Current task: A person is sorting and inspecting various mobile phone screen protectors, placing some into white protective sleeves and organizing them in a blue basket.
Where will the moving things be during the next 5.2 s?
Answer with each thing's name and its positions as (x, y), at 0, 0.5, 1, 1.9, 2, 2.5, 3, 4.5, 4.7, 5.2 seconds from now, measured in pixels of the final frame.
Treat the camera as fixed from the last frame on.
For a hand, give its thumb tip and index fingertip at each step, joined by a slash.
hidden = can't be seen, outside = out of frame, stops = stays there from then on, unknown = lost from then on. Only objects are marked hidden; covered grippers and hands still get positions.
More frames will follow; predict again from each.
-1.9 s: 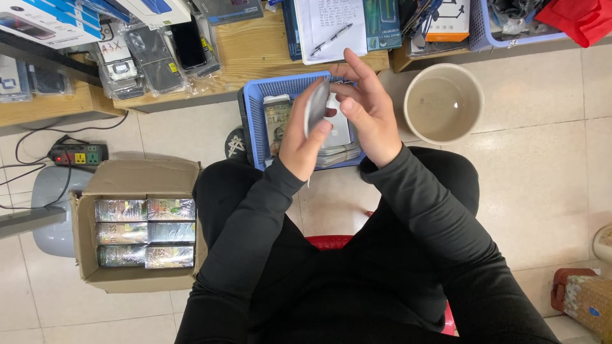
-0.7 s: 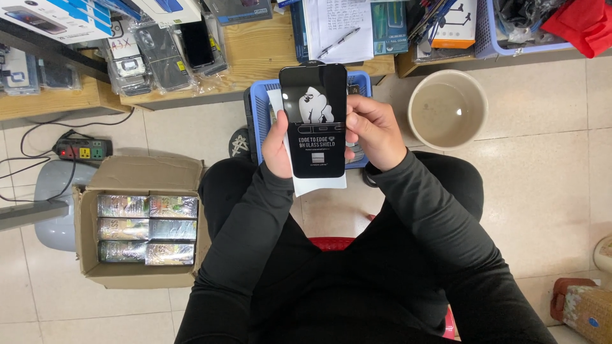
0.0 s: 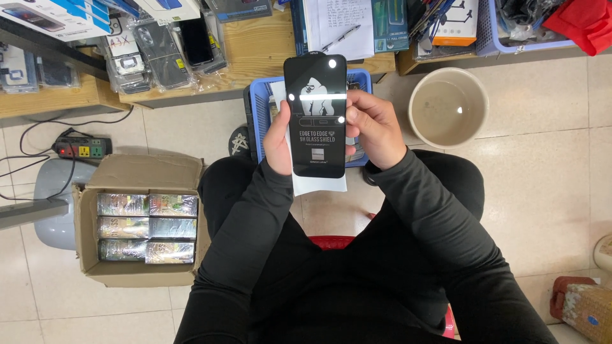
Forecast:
black glass screen protector with gorilla logo: (317, 117) (352, 146) (422, 95) (381, 98) (369, 101) hidden hidden hidden hidden hidden
white protective sleeve: (316, 183) (315, 167) (332, 136) (354, 167) (351, 158) (333, 135) (307, 115) (321, 136) (305, 120) (297, 87)
left hand: (287, 110)/(330, 100) (321, 118)/(358, 119) (335, 121)/(338, 125) (361, 148)/(366, 142) (356, 138)/(359, 135) (342, 110)/(331, 116) (292, 86)/(291, 100) (316, 95)/(318, 107) (286, 77)/(292, 90) (308, 90)/(269, 50)
right hand: (348, 111)/(332, 107) (397, 130)/(351, 80) (489, 59)/(434, 28) (431, 61)/(388, 36) (411, 67)/(373, 48) (366, 82)/(341, 82) (304, 151)/(314, 155) (350, 78)/(343, 106) (327, 106)/(326, 122) (306, 120)/(330, 128)

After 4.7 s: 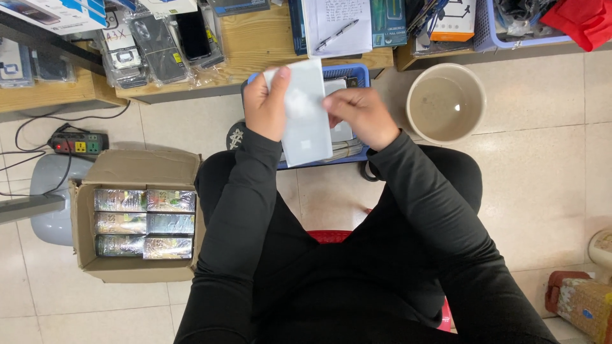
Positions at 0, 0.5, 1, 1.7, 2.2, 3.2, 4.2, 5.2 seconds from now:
white protective sleeve: (303, 113) (295, 80) (286, 105) (281, 105) (279, 106) (286, 108) (281, 95) (281, 109)
left hand: (285, 69)/(291, 83) (307, 83)/(267, 42) (301, 115)/(266, 92) (295, 121)/(272, 108) (297, 123)/(272, 110) (300, 123)/(277, 109) (297, 106)/(265, 87) (297, 123)/(275, 107)
right hand: (325, 99)/(325, 115) (304, 113)/(328, 121) (330, 102)/(329, 94) (330, 121)/(325, 107) (338, 111)/(335, 96) (330, 115)/(329, 102) (330, 118)/(329, 103) (350, 100)/(350, 86)

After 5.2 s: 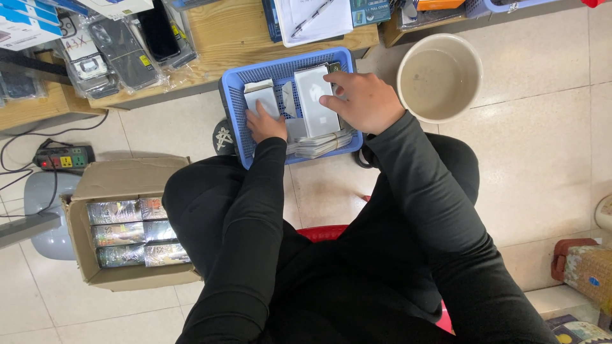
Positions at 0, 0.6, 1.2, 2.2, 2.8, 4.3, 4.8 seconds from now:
white protective sleeve: (262, 103) (254, 114) stops
black glass screen protector with gorilla logo: hidden hidden hidden (250, 45) (239, 33) (314, 142) (298, 137)
white protective sleeve: (317, 101) (320, 101) (297, 66) (218, 149) (217, 146) (284, 243) (241, 247)
left hand: (281, 117)/(256, 101) (314, 97)/(295, 100) (285, 63)/(281, 67) (217, 86)/(305, 80) (212, 77)/(285, 66) (285, 102)/(340, 112) (260, 99)/(322, 99)
right hand: (328, 95)/(327, 77) (333, 79)/(338, 64) (327, 70)/(337, 52) (284, 148)/(281, 147) (287, 149)/(285, 150) (342, 79)/(301, 64) (328, 113)/(303, 54)

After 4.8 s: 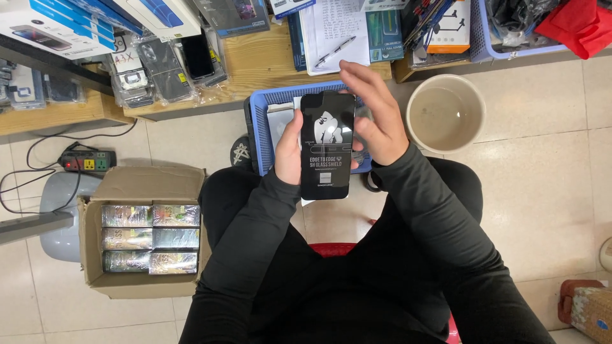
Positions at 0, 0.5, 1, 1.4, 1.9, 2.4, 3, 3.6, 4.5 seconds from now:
black glass screen protector with gorilla logo: (326, 145) (310, 137) (273, 117) (278, 119) (321, 144) (292, 122) (314, 139) (283, 119) (331, 151)
white protective sleeve: (306, 201) (298, 195) (277, 182) (280, 184) (300, 200) (287, 187) (301, 197) (281, 185) (307, 200)
left hand: (298, 110)/(350, 114) (280, 100)/(317, 99) (231, 92)/(281, 78) (239, 87)/(293, 86) (295, 106)/(335, 97) (257, 93)/(296, 68) (282, 103)/(324, 89) (243, 89)/(283, 64) (316, 141)/(315, 116)
right hand: (360, 121)/(340, 75) (325, 154)/(304, 109) (296, 207)/(268, 170) (298, 207)/(270, 175) (342, 136)/(322, 94) (296, 215)/(271, 177) (322, 167)/(294, 126) (300, 214)/(270, 172) (335, 154)/(316, 105)

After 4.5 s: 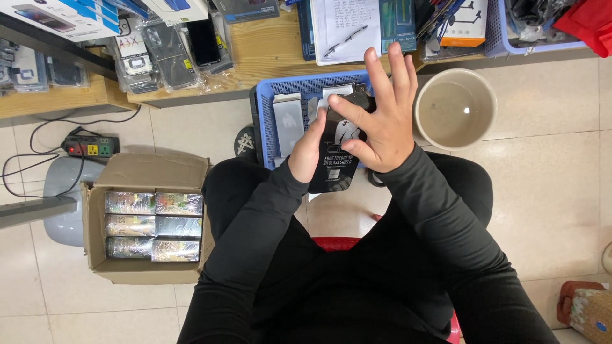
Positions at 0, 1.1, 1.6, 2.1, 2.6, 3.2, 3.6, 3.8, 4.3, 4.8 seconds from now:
black glass screen protector with gorilla logo: (339, 145) (319, 129) (286, 113) (257, 101) (274, 105) (264, 102) (281, 105) (295, 107) (341, 140) (343, 138)
white protective sleeve: (314, 195) (312, 190) (304, 172) (287, 154) (283, 158) (291, 151) (278, 142) (283, 137) (323, 147) (328, 133)
left hand: (325, 135)/(324, 109) (282, 95)/(334, 87) (242, 83)/(301, 67) (211, 82)/(250, 52) (226, 82)/(241, 51) (215, 83)/(233, 54) (237, 79)/(250, 52) (265, 80)/(273, 50) (342, 124)/(338, 71) (353, 136)/(343, 76)
right hand: (347, 150)/(329, 98) (354, 132)/(343, 76) (333, 155)/(314, 104) (330, 178)/(305, 136) (313, 197)/(286, 157) (329, 176)/(310, 128) (318, 200)/(292, 159) (323, 195)/(292, 157) (357, 151)/(329, 109) (373, 129)/(342, 93)

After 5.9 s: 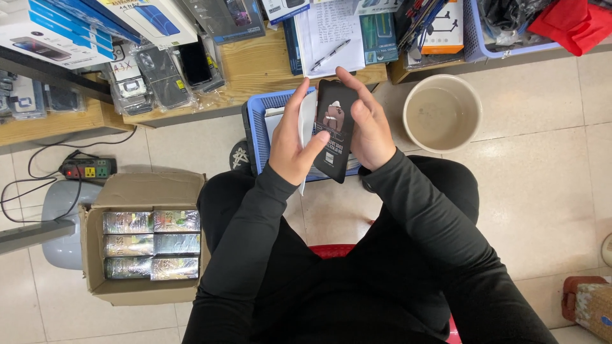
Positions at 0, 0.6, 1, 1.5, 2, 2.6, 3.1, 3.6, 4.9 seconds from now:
black glass screen protector with gorilla logo: (334, 131) (353, 129) (352, 131) (351, 130) (350, 131) (350, 130) (351, 132) (351, 131) (314, 129)
white protective sleeve: (307, 124) (301, 132) (305, 129) (299, 125) (298, 122) (298, 122) (298, 122) (297, 122) (311, 188)
left hand: (329, 131)/(304, 81) (306, 123)/(296, 78) (316, 121)/(301, 79) (314, 116)/(292, 78) (313, 115)/(289, 78) (314, 114)/(290, 78) (315, 115)/(290, 77) (315, 115)/(289, 76) (281, 119)/(336, 111)
right hand: (357, 103)/(339, 69) (397, 89)/(336, 73) (395, 89)/(335, 78) (393, 89)/(339, 78) (390, 88)/(336, 81) (392, 85)/(347, 99) (399, 78)/(332, 85) (400, 90)/(333, 74) (348, 103)/(325, 90)

